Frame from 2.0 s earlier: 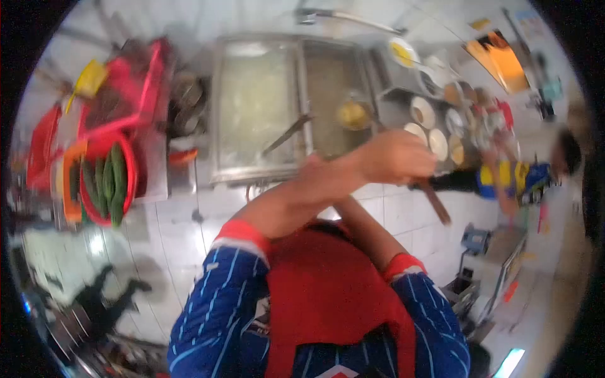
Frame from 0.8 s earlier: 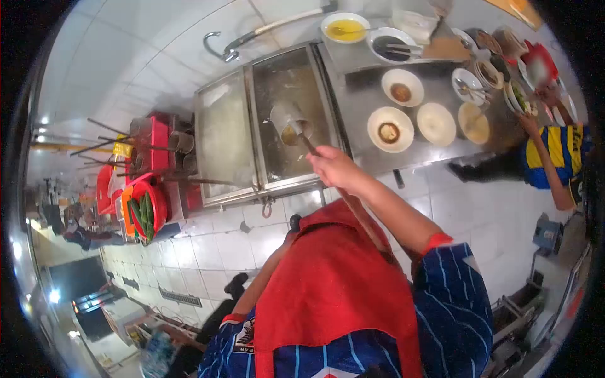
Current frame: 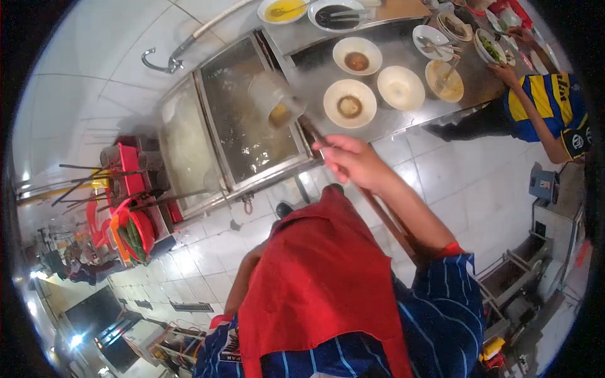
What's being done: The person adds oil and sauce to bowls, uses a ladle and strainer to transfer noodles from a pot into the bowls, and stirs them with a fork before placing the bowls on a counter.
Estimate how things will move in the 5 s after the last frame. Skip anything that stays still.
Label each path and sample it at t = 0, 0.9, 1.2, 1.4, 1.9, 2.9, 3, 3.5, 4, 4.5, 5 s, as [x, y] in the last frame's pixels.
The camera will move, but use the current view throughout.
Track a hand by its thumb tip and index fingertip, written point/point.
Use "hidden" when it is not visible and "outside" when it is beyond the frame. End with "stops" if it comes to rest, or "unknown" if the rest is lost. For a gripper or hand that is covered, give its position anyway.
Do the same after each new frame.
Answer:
wooden-handled noodle strainer: [312, 130] [361, 94] [311, 131] [278, 158] [227, 149] [231, 145] stops
white noodle bowl: [350, 104] [350, 104] [350, 104] [350, 104] [350, 104] [354, 102] [355, 101] [356, 98] [364, 106] stops
metal fork: hidden hidden hidden hidden hidden [369, 99] [369, 95] [386, 95] [393, 110] [392, 113] [393, 115]
left hand: [269, 240]/[270, 237] [250, 245]/[249, 244] [257, 232]/[255, 222] [275, 254]/[262, 228] [187, 140]/[189, 135] [343, 109]/[333, 105] [342, 107]/[331, 103] [323, 98]/[330, 90] [326, 105]/[346, 96] [324, 105]/[343, 97] [322, 105]/[338, 98]
right hand: [324, 150]/[322, 156] [363, 130]/[362, 136] [306, 163]/[310, 171] [259, 170]/[265, 178] [378, 105]/[376, 106] [377, 93]/[381, 94] [375, 93]/[378, 95] [397, 92]/[403, 94] [408, 115]/[417, 117] stops

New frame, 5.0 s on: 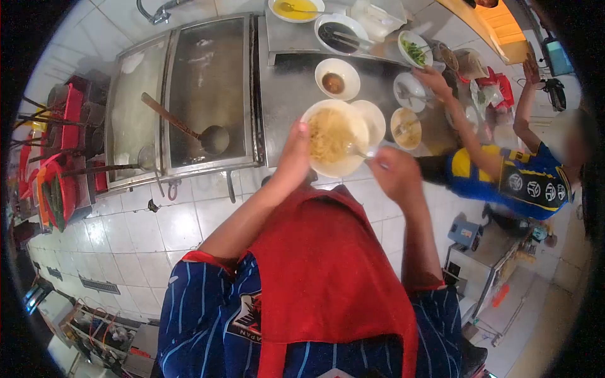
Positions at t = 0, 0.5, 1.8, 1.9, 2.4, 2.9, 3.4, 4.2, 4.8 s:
white noodle bowl: [334, 138] [333, 125] [339, 132] [348, 136] [343, 134] [345, 133] [367, 132] [423, 130] [432, 131]
metal fork: [361, 153] [377, 135] [390, 133] [393, 134] [386, 147] [390, 144] [416, 152] [457, 144] [465, 146]
left hand: [299, 121]/[314, 117] [297, 112]/[312, 109] [307, 114]/[323, 115] [316, 115]/[331, 115] [315, 112]/[334, 115] [319, 111]/[333, 114] [347, 111]/[355, 114] [412, 118]/[412, 117] [429, 118]/[429, 121]
right hand: [375, 158]/[382, 161] [405, 161]/[412, 168] [410, 156]/[417, 163] [403, 152]/[411, 158] [391, 156]/[398, 162] [398, 158]/[405, 161] [422, 162]/[425, 165] [462, 151]/[463, 154] [469, 155]/[469, 156]

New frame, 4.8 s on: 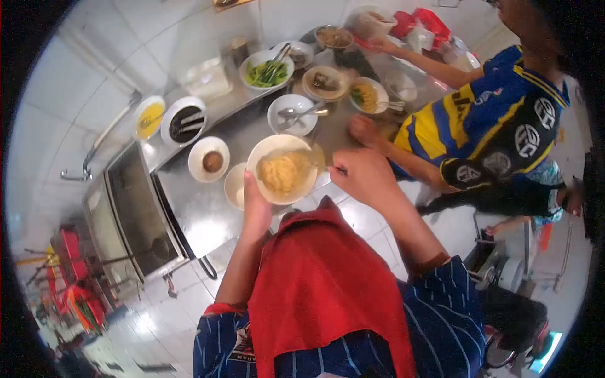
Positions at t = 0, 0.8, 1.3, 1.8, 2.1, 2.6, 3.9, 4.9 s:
white noodle bowl: [282, 169] [294, 162] [299, 167] [292, 168] [277, 158] [262, 157] [285, 166] [296, 160]
metal fork: [320, 166] [332, 169] [324, 171] [323, 170] [305, 175] [294, 173] [324, 177] [323, 166]
left hand: [252, 169]/[274, 159] [258, 158]/[280, 154] [264, 160]/[284, 154] [261, 163]/[280, 156] [247, 155]/[262, 149] [234, 155]/[247, 149] [255, 160]/[269, 154] [267, 154]/[282, 148]
right hand: [331, 174]/[336, 173] [336, 177]/[343, 177] [332, 175]/[338, 173] [325, 178]/[331, 176] [365, 115]/[373, 101] [365, 93]/[367, 88] [339, 161]/[336, 170] [323, 170]/[328, 167]

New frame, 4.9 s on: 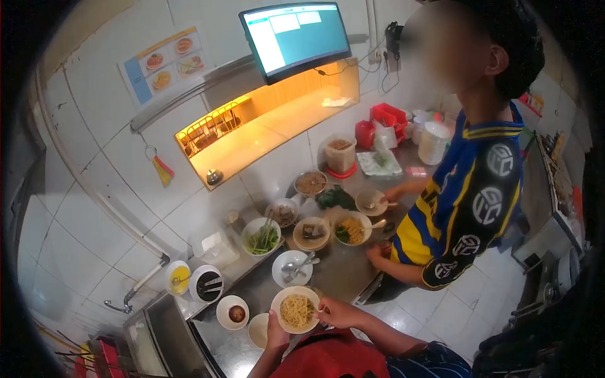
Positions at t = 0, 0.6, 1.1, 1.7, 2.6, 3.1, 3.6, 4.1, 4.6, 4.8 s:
white noodle bowl: [296, 309] [299, 310] [298, 311] [297, 309] [276, 325] [237, 353] [223, 368] [231, 363] [236, 355] [235, 354]
metal fork: [316, 311] [318, 312] [317, 313] [317, 311] [271, 335] [248, 345] [210, 361] [225, 365] [245, 357] [239, 354]
left hand: [271, 310]/[284, 302] [273, 311]/[287, 303] [271, 311]/[285, 303] [271, 311]/[285, 303] [265, 332]/[263, 325] [223, 366]/[227, 356] [205, 375]/[214, 367] [216, 369]/[225, 362] [223, 362]/[228, 362] [226, 367]/[232, 365]
right hand: [315, 315]/[321, 310] [317, 316]/[323, 311] [316, 316]/[322, 313] [316, 315]/[322, 310] [302, 324]/[295, 317] [246, 339]/[252, 336] [213, 361]/[219, 357] [229, 365]/[235, 365] [256, 356]/[253, 353] [249, 352]/[248, 350]

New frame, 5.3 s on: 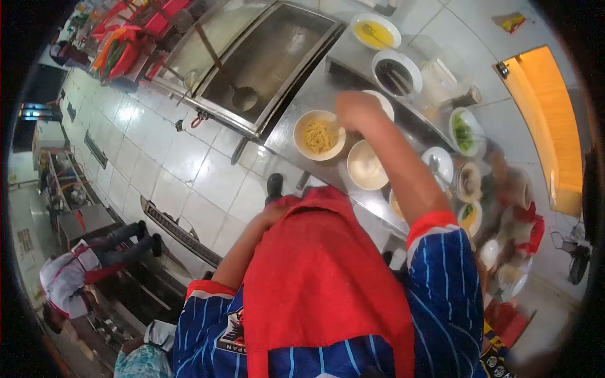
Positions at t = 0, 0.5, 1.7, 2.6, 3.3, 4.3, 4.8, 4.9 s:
wooden-handled noodle strainer: [175, 73] [175, 73] [175, 64] [170, 37] [166, 33] [257, 50] [259, 54] [262, 54]
metal fork: [336, 123] [332, 131] hidden hidden hidden [325, 140] stops
long thin metal stirring rod: hidden hidden [182, 77] [156, 85] [153, 90] [266, 83] [272, 90] [267, 94]
left hand: [294, 207]/[294, 205] [241, 201]/[237, 204] [135, 41]/[136, 55] [120, 25]/[122, 35] [120, 12]/[121, 21] [247, 2]/[240, 18] [250, 6]/[242, 22] [255, 8]/[244, 23]
right hand: [349, 121]/[349, 116] [349, 132]/[351, 134] [166, 77]/[169, 76] [140, 87]/[144, 87] [139, 91]/[142, 91] [261, 68]/[266, 71] [262, 75]/[264, 80] [262, 76]/[264, 81]

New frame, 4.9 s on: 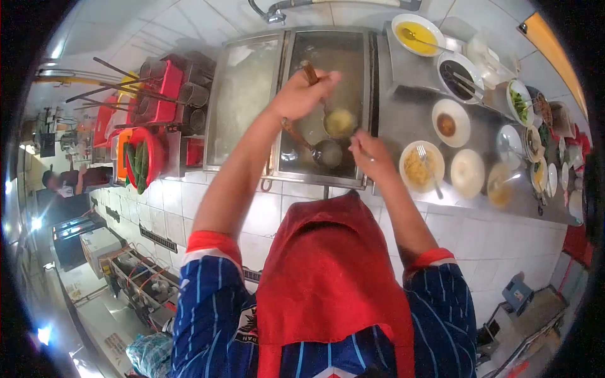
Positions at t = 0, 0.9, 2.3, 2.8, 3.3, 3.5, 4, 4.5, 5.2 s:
wooden-handled noodle strainer: [325, 104] [349, 131] [361, 147] [346, 105] [330, 162] [328, 163] [357, 116] [348, 121] [353, 116]
long thin metal stirring rod: [361, 149] [372, 164] hidden hidden hidden hidden hidden hidden [381, 257]
left hand: [332, 69]/[322, 90] [355, 91]/[350, 113] [392, 246]/[374, 227] [315, 242]/[317, 233] [278, 334]/[261, 299] outside/[392, 353] [449, 319]/[491, 222] [433, 347]/[485, 293] [428, 331]/[470, 269]
right hand: [357, 137]/[359, 140] [364, 155]/[366, 159] [355, 125]/[343, 137] [355, 134]/[340, 124] [325, 152]/[323, 157] [320, 149]/[322, 157] [347, 114]/[349, 120] [346, 116]/[343, 119] [345, 119]/[342, 121]

